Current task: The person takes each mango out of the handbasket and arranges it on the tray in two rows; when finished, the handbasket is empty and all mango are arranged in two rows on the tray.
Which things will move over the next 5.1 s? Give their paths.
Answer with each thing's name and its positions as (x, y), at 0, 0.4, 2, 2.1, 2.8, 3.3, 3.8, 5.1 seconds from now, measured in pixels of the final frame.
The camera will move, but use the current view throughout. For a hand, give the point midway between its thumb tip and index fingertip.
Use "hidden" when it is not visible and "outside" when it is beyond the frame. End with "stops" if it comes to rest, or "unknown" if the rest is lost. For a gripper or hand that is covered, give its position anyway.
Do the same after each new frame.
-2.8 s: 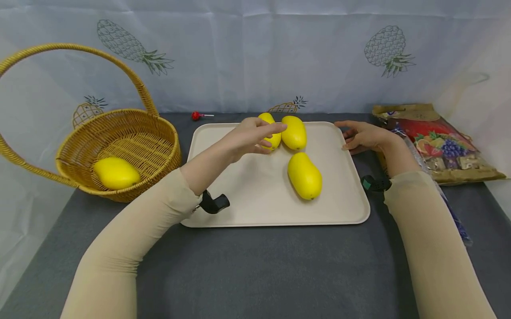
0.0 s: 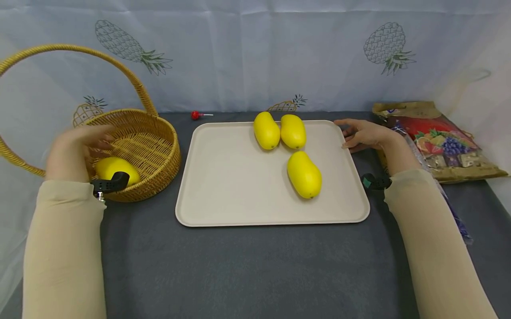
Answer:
yellow mango: (117, 171) (121, 170) hidden (140, 138) (188, 128) (220, 140) (246, 154) (268, 172)
left hand: (113, 133) (125, 143) unknown

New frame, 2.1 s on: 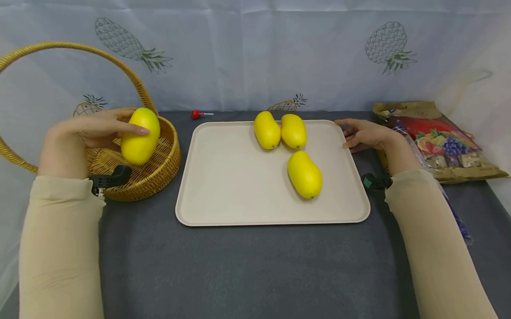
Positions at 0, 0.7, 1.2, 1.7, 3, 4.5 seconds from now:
yellow mango: (141, 136) (189, 127) (220, 140) (246, 153) (269, 172) (273, 176)
left hand: (145, 122) (195, 113) (228, 126) (254, 139) (275, 162) (276, 168)

